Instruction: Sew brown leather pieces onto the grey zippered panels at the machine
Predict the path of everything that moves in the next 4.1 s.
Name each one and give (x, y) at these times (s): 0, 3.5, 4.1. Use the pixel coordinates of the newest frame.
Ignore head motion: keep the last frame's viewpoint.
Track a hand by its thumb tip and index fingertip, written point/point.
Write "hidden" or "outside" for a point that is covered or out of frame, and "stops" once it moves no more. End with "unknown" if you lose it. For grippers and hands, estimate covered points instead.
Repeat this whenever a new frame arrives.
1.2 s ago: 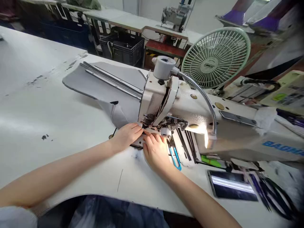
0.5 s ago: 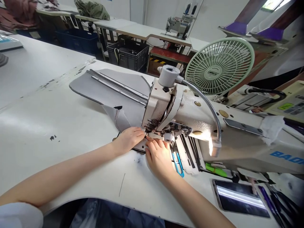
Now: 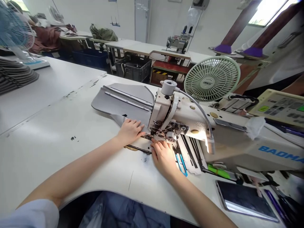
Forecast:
left hand: (145, 132)/(143, 125) outside outside

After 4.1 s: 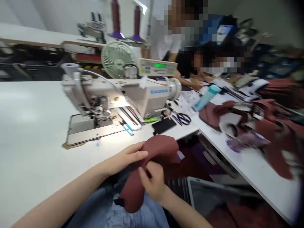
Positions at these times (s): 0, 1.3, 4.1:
brown leather piece: (150, 163) outside (59, 201)
left hand: (147, 150)/(154, 142) (20, 143)/(21, 147) unknown
right hand: (142, 168)/(144, 177) (58, 172)/(30, 182) (81, 149)/(61, 152)

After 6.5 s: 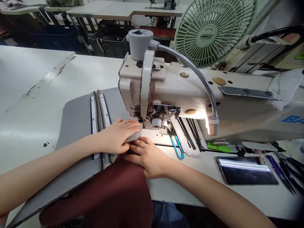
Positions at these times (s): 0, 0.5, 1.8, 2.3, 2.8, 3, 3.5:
brown leather piece: (109, 198) (110, 197) (114, 190) (104, 188) (102, 184) (97, 184) (91, 179)
grey zippered panel: (88, 129) (88, 128) (93, 127) (94, 115) (97, 112) (99, 112) (87, 113)
left hand: (127, 143)/(139, 134) (128, 141)/(140, 132) (114, 144)/(131, 129) (121, 144)/(136, 130) (131, 134)/(135, 130) (133, 134)/(135, 129) (134, 134)/(135, 134)
right hand: (136, 167)/(123, 158) (136, 165)/(124, 157) (143, 162)/(130, 144) (141, 164)/(129, 147) (137, 152)/(130, 137) (137, 156)/(132, 139) (132, 160)/(124, 144)

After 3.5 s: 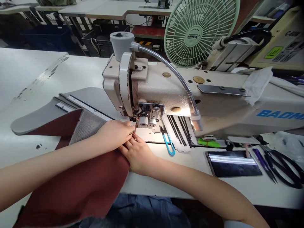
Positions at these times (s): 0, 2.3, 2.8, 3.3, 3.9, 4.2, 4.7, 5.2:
brown leather piece: (83, 177) hidden hidden (114, 163) (99, 166) (99, 161) (104, 163) (107, 165)
grey zippered panel: (78, 113) hidden hidden (98, 121) (80, 114) (80, 111) stops

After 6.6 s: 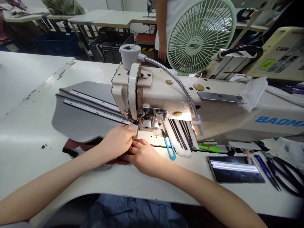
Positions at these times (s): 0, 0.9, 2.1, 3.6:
brown leather piece: (88, 151) (91, 149) (98, 125) (101, 113)
grey zippered panel: (88, 111) (79, 106) (91, 97) (95, 88)
left hand: (129, 138)/(131, 141) (123, 153)/(133, 148) (127, 135)/(132, 138) (129, 121)/(130, 125)
right hand: (130, 157)/(121, 158) (121, 181)/(118, 162) (120, 163)/(123, 145) (125, 143)/(128, 129)

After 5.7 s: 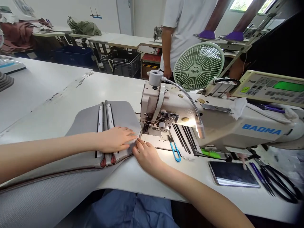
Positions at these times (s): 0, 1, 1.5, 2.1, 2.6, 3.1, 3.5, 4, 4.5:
brown leather piece: (52, 199) (80, 185) (79, 186) (84, 188) (78, 191) (84, 187) (93, 178) (96, 178) (76, 193)
grey zippered panel: (102, 130) (109, 127) (108, 125) (108, 129) (107, 128) (110, 128) (114, 125) (114, 125) (109, 128)
white plastic strip with black edge: hidden hidden hidden (177, 139) (172, 182) (134, 188) (133, 181) (135, 177) (174, 188)
right hand: (137, 150)/(135, 148) (146, 146)/(142, 144) (144, 148)/(143, 145) (180, 133)/(180, 138) outside (142, 156)/(139, 150) (142, 153)/(139, 146) (138, 177)/(141, 184) (186, 222)/outside

